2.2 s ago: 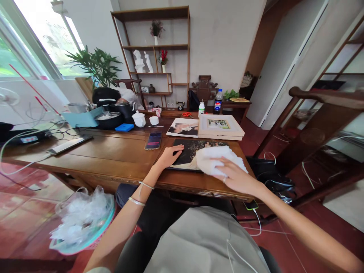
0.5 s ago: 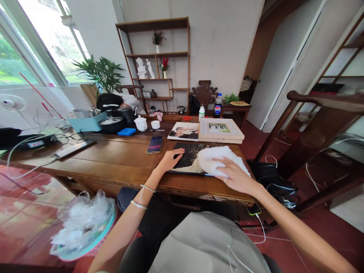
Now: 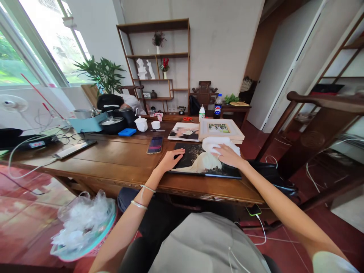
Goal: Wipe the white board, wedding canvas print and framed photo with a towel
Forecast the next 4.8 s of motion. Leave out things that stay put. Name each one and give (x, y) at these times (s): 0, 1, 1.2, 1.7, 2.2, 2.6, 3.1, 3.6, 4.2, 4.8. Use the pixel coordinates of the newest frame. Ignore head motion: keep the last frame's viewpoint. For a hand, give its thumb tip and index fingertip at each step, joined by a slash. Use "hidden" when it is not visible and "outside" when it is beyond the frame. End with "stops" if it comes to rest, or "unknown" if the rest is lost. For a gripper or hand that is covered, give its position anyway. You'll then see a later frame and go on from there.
white towel: (220, 148) (213, 160) (211, 165) (216, 154) (217, 148) (219, 162) (214, 148) (209, 165) (205, 150) (203, 150)
right hand: (213, 154)/(210, 151) (210, 170)/(206, 170) (210, 181)/(205, 179) (211, 163)/(207, 161) (209, 155)/(207, 150) (220, 177)/(213, 177) (207, 155)/(203, 153) (209, 182)/(197, 180) (200, 161)/(192, 158) (195, 160)/(188, 156)

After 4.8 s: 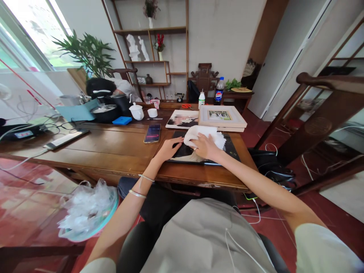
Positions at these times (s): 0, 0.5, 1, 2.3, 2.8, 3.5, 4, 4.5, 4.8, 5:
white towel: (204, 138) (197, 156) (203, 137) (215, 147) (217, 145) (215, 136) (209, 142) (206, 148) (207, 138) (208, 136)
right hand: (195, 148)/(188, 145) (195, 177)/(187, 175) (194, 133)/(192, 133) (211, 157)/(206, 154) (212, 157)/(209, 157) (207, 142)/(204, 141) (205, 153)/(199, 150) (201, 165)/(193, 163) (199, 148)/(195, 145) (200, 142)/(196, 139)

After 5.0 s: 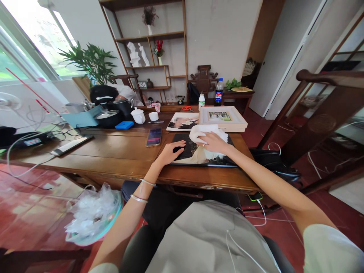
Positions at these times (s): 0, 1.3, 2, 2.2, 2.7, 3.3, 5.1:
white towel: (208, 138) (193, 138) (210, 137) (189, 150) (200, 143) (200, 149) hidden
left hand: (184, 149)/(188, 145) (184, 149)/(187, 147) (177, 139)/(178, 133) (171, 137)/(172, 133) (178, 147)/(174, 138) (179, 145)/(174, 137) (202, 145)/(198, 141)
right hand: (200, 144)/(196, 141) (181, 138)/(180, 133) (202, 147)/(197, 145) (189, 167)/(183, 165) (195, 151)/(189, 144) (198, 160)/(193, 159) unknown

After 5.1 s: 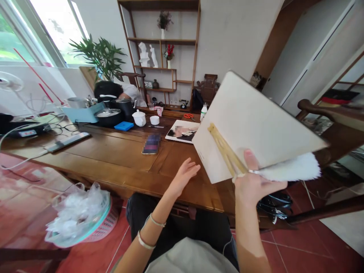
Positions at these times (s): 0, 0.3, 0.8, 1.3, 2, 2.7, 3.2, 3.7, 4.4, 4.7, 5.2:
white towel: hidden (263, 175) (266, 165) (230, 173) (228, 173) (228, 173) (228, 174) (229, 179) (226, 177) (227, 175) (226, 181)
dark wedding canvas print with white back and stand: hidden (234, 147) (199, 163) (199, 168) stops
left hand: (197, 165)/(194, 158) (191, 159)/(191, 156) (175, 156)/(173, 155) (174, 158)/(172, 156) (177, 171)/(172, 157) (177, 182)/(172, 161) (175, 173)/(178, 165) (173, 173)/(178, 164) (175, 164)/(180, 157) stops

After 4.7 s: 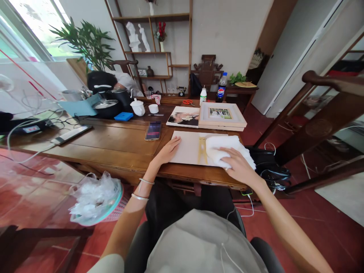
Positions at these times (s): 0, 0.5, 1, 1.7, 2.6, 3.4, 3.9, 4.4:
white towel: (229, 152) (228, 157) (223, 139) (224, 148) (226, 138) (202, 132) (193, 152) (193, 148)
right hand: (229, 167)/(219, 164) (229, 173)/(216, 170) (217, 147)/(213, 144) (221, 157)/(215, 155) (215, 135)/(216, 136) (192, 135)/(189, 134) (186, 169)/(180, 164) (185, 161)/(177, 157)

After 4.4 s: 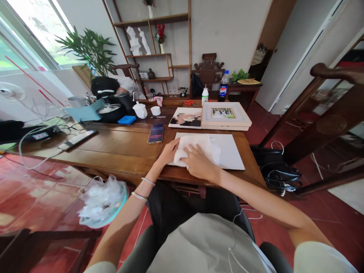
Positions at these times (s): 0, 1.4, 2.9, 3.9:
white towel: (196, 150) (227, 138) (230, 151) (227, 148)
right hand: (189, 164)/(181, 160) (224, 147)/(217, 144) (232, 166)/(224, 166) (223, 155)/(216, 153)

